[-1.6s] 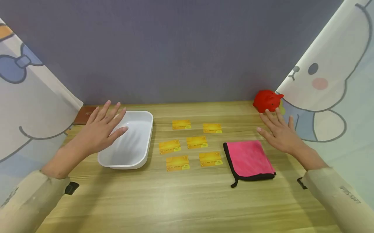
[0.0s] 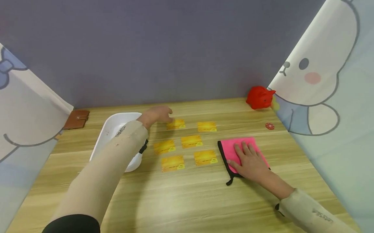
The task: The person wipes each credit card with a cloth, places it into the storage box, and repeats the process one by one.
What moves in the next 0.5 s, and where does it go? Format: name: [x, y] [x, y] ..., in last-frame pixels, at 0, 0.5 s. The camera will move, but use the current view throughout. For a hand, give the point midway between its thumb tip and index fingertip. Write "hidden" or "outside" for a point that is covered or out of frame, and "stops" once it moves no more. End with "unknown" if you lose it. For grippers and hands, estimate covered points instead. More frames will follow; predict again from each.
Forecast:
left hand: [171, 117] [173, 127]

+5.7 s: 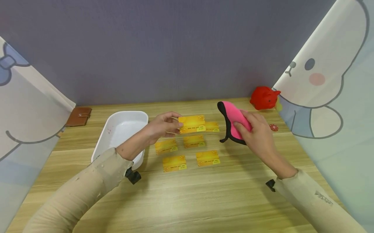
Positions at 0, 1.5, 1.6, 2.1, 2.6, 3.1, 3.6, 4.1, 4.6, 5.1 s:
pink cloth with black trim: [234, 121] [215, 114] [209, 116] [216, 113] [208, 117] [223, 111] [226, 111] stops
yellow credit card: [192, 124] [195, 121] [190, 122] [195, 121] [191, 124] [196, 117] stops
left hand: [181, 122] [188, 119] [190, 120] [187, 118] [189, 119] [184, 113] [185, 117] [187, 119] [186, 120] [185, 115]
right hand: [239, 118] [214, 117] [208, 120] [215, 116] [207, 122] [223, 111] [228, 111] stops

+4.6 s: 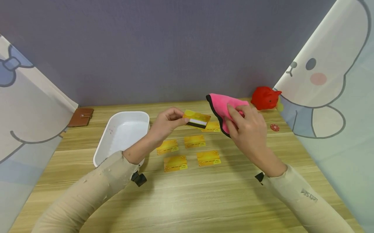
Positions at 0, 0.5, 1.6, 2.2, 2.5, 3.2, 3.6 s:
pink cloth with black trim: [226, 111] [226, 109] [209, 112] [221, 105] [208, 110] [220, 106] hidden
yellow credit card: [196, 119] [196, 117] hidden [197, 114] [196, 113] [195, 112] hidden
left hand: [187, 120] [186, 115] [194, 114] [188, 113] [193, 114] [187, 111] unknown
right hand: [228, 110] [228, 109] [209, 115] [220, 107] [207, 113] [219, 108] unknown

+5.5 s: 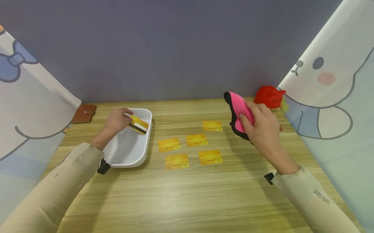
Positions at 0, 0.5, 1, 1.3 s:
right hand: [245, 108] [247, 109] [249, 109] [254, 108]

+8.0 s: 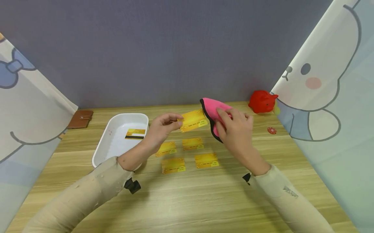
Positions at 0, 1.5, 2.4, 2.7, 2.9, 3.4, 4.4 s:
pink cloth with black trim: [216, 114] [223, 112] [219, 111] [213, 111] [207, 113] [207, 113] [203, 113]
left hand: [182, 121] [181, 113] [185, 115] [189, 114] [192, 115] [194, 118] [190, 115]
right hand: [218, 114] [226, 110] [221, 110] [215, 112] [208, 115] [204, 117] [200, 119]

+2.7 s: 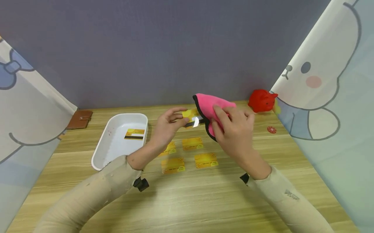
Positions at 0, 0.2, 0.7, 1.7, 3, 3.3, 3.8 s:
pink cloth with black trim: [212, 111] [206, 113] [206, 113] [202, 113] [219, 110] [222, 111] [223, 111]
yellow credit card: [193, 117] [192, 120] hidden hidden [181, 115] [154, 110] [127, 117]
left hand: [188, 114] [191, 115] [193, 118] [189, 114] [169, 111] [142, 103] [115, 108]
right hand: [214, 112] [207, 115] [203, 117] [199, 118] [221, 108] [224, 109] [224, 110]

